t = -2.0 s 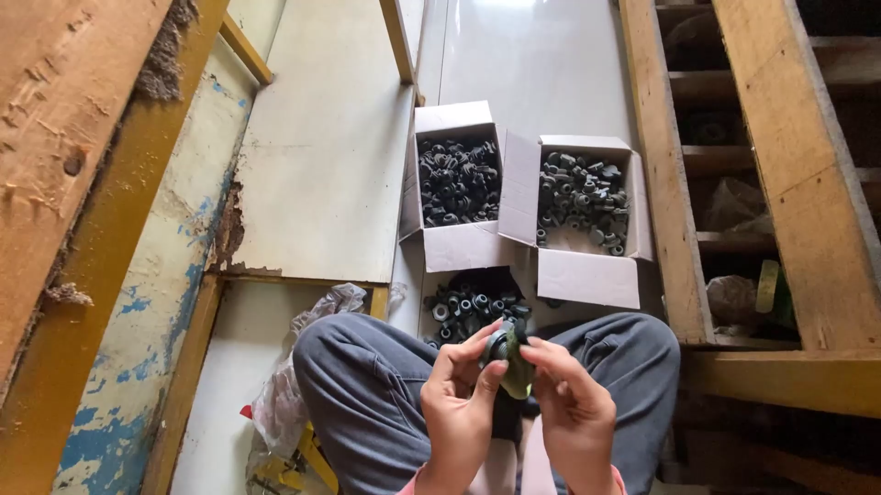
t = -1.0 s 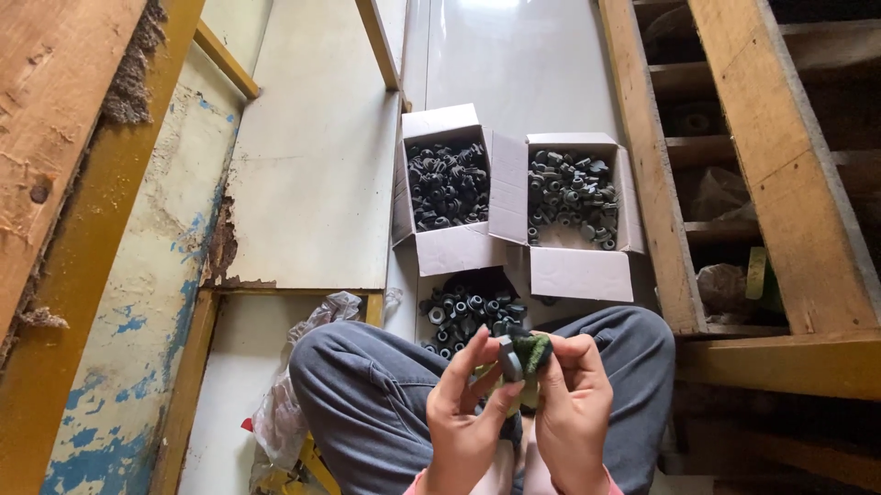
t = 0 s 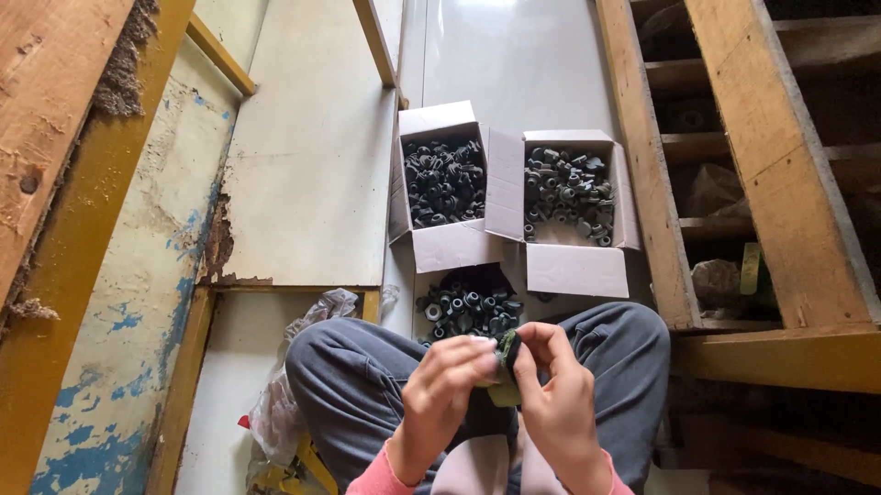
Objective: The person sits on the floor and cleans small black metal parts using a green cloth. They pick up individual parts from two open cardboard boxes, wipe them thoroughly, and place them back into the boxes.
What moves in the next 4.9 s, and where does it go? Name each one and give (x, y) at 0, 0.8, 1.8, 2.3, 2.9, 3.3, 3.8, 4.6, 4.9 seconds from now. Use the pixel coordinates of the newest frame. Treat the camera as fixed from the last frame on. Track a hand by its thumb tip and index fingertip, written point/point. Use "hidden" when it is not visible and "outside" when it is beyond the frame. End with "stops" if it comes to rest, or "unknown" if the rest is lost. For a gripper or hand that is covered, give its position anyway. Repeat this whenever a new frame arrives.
green cloth with dark edging: (507, 371) (525, 379) (517, 379) (515, 379) (503, 382) (509, 379) (511, 374) (528, 366) (513, 376)
small dark gray metal part: (494, 360) (492, 376) (491, 371) (488, 370) (486, 379) (491, 378) (485, 371) stops
left hand: (482, 370)/(493, 361) (496, 395)/(482, 352) (495, 393)/(490, 354) (492, 391)/(489, 348) (491, 396)/(494, 360) (497, 397)/(490, 357) (486, 383)/(474, 345) (478, 378)/(471, 336) (486, 386)/(483, 337)
right hand: (522, 350)/(518, 335) (547, 375)/(556, 371) (542, 366)/(543, 367) (538, 371)/(540, 369) (529, 382)/(522, 381) (530, 371)/(530, 369) (533, 369)/(533, 351) (550, 352)/(552, 344) (530, 373)/(530, 364)

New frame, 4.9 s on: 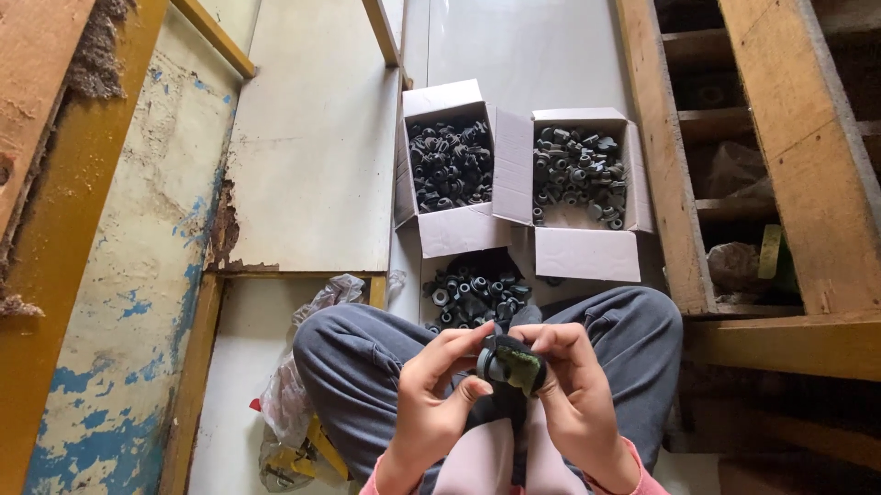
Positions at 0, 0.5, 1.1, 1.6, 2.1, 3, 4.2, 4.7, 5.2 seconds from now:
green cloth with dark edging: (520, 367) (507, 382) (511, 370) (510, 376) (531, 373) (511, 375) (497, 370) (508, 365) (495, 348)
small dark gray metal part: (489, 363) (488, 383) (495, 357) (493, 366) (495, 372) (489, 365) hidden (491, 370) (491, 368)
left hand: (493, 378)/(490, 328) (491, 387)/(497, 364) (500, 371)/(491, 331) (501, 379)/(497, 341) (492, 388)/(502, 349) (490, 381)/(491, 343) (476, 388)/(501, 405) (484, 402)/(489, 346) (492, 379)/(481, 369)
right hand: (538, 364)/(538, 355) (527, 372)/(521, 367) (520, 369)/(526, 361) (520, 381)/(528, 375) (550, 366)/(567, 360) (527, 376)/(518, 360) (510, 361)/(500, 359) (532, 359)/(522, 366) (513, 389)/(511, 399)

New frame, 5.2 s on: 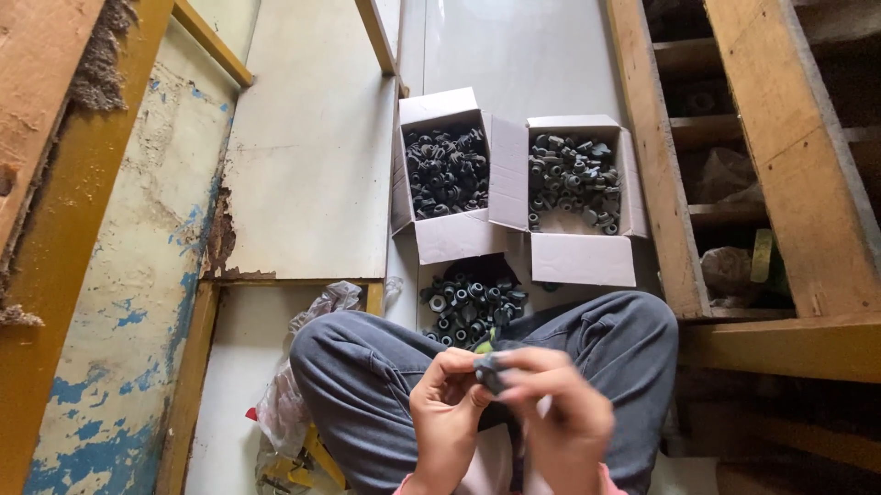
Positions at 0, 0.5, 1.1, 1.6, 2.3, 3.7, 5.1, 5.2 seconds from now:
green cloth with dark edging: (493, 352) (483, 360) (499, 351) (517, 378) (513, 385) (513, 373) (521, 361) (529, 346)
left hand: (489, 383)/(479, 373) (473, 369)/(474, 362) (477, 362)/(474, 342) (491, 385)/(478, 352) (497, 380)/(494, 350) (510, 281)/(509, 274) (527, 257)/(520, 262) (518, 268)/(513, 275)
right hand: (510, 392)/(509, 403) (503, 368)/(489, 341) (523, 365)/(506, 353) (536, 367)/(533, 370) (522, 359)/(520, 356) (554, 345)/(546, 338) (552, 332)/(548, 320) (567, 318)/(570, 289)

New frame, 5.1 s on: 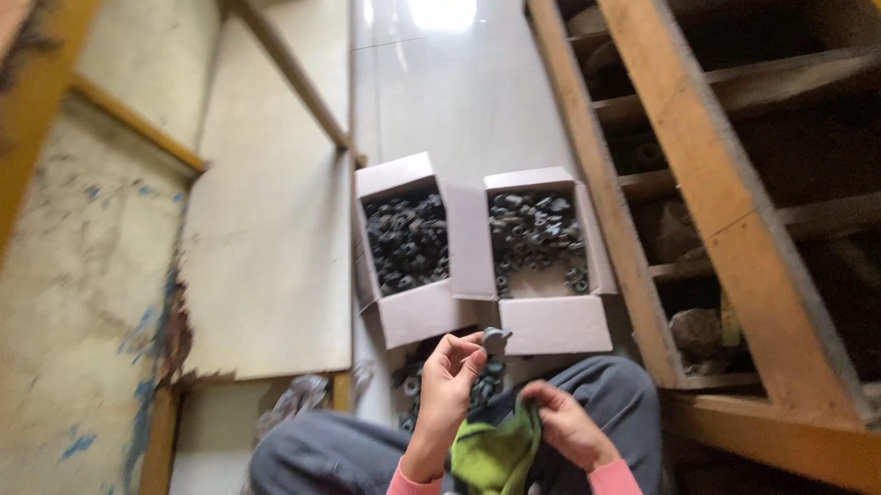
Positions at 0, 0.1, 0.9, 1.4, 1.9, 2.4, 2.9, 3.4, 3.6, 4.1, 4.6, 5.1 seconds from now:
green cloth with dark edging: (496, 448) (503, 430) (484, 461) (467, 482) outside (467, 481) (468, 473) (504, 465) (481, 470) (461, 476) (474, 465) (455, 492)
small dark gray threaded metal part: (494, 340) (482, 355) (453, 456) (454, 470) (447, 473) (447, 471) outside (455, 485) (432, 469) (429, 491) (440, 486) outside
left hand: (484, 353)/(478, 356) (470, 374)/(467, 380) outside/(455, 425) outside/(457, 434) outside/(446, 442) outside/(448, 438) outside/(453, 439) outside/(432, 436) outside/(420, 462) outside/(435, 474) outside/(436, 464) outside/(433, 473)
right hand: (527, 412)/(522, 398) (541, 397)/(543, 361) (518, 477)/(514, 472) outside outside outside/(479, 488) (501, 475)/(489, 487) (513, 436)/(523, 426) (465, 461)/(467, 438) (455, 465)/(440, 446) (475, 463)/(467, 448) outside/(451, 476)

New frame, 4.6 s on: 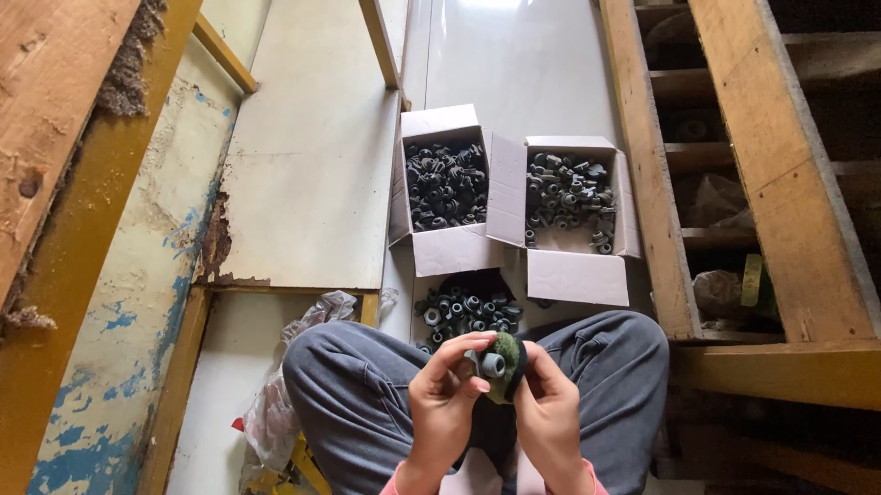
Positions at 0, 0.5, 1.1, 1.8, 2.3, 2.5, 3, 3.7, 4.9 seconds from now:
green cloth with dark edging: (508, 367) (503, 369) (485, 358) (481, 372) (491, 381) (505, 375) (484, 372) (490, 359) (492, 384)
small dark gray threaded metal part: (489, 364) (483, 371) (483, 376) (479, 391) (499, 404) (506, 410) (485, 390) (502, 400) (475, 386)
left hand: (488, 374)/(485, 348) (480, 392)/(485, 349) (482, 385)/(489, 350) (474, 395)/(475, 371) (491, 422)/(501, 391) (497, 417)/(503, 401) (495, 406)/(482, 371) (494, 397)/(501, 395) (451, 395)/(480, 363)
right hand: (509, 366)/(503, 353) (503, 379)/(499, 356) (501, 396)/(500, 366) (493, 404)/(495, 377) (519, 397)/(510, 382) (520, 368)/(518, 388) (498, 398)/(500, 388) (512, 375)/(518, 380) (497, 388)/(509, 389)

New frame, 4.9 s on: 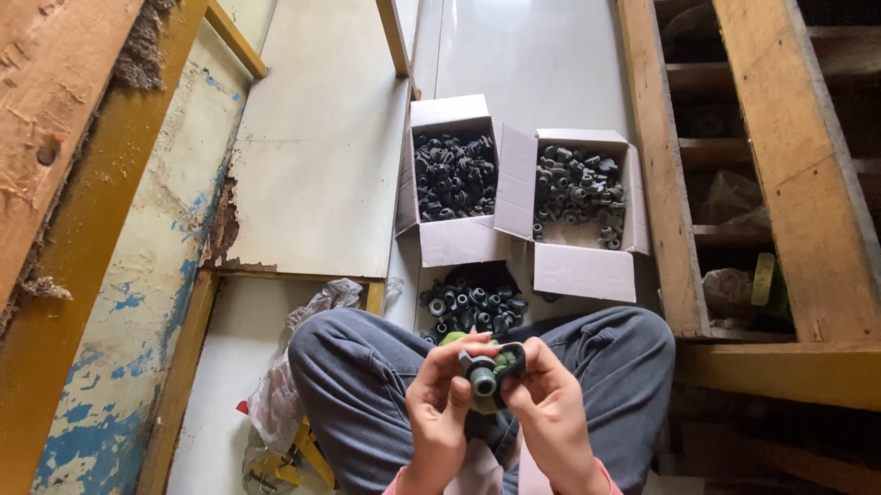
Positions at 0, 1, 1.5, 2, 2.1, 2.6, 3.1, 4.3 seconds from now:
green cloth with dark edging: (498, 374) (484, 357) (487, 387) (498, 379) (494, 366) (486, 363) (484, 358) (497, 350)
small dark gray threaded metal part: (482, 375) (480, 369) (493, 368) (474, 368) (468, 368) (481, 388) (493, 380) (502, 379)
left hand: (459, 382)/(487, 352) (477, 384)/(475, 355) (458, 404)/(458, 361) (465, 384)/(454, 370) (457, 380)/(448, 369) (474, 387)/(470, 390) (490, 387)/(491, 381) (503, 401)/(493, 361)
right hand: (503, 378)/(515, 380) (498, 389)/(497, 364) (520, 371)/(508, 372) (524, 371)/(520, 365) (521, 380)/(518, 373) (506, 394)/(506, 395) (511, 390)/(515, 390) (523, 385)/(526, 375)

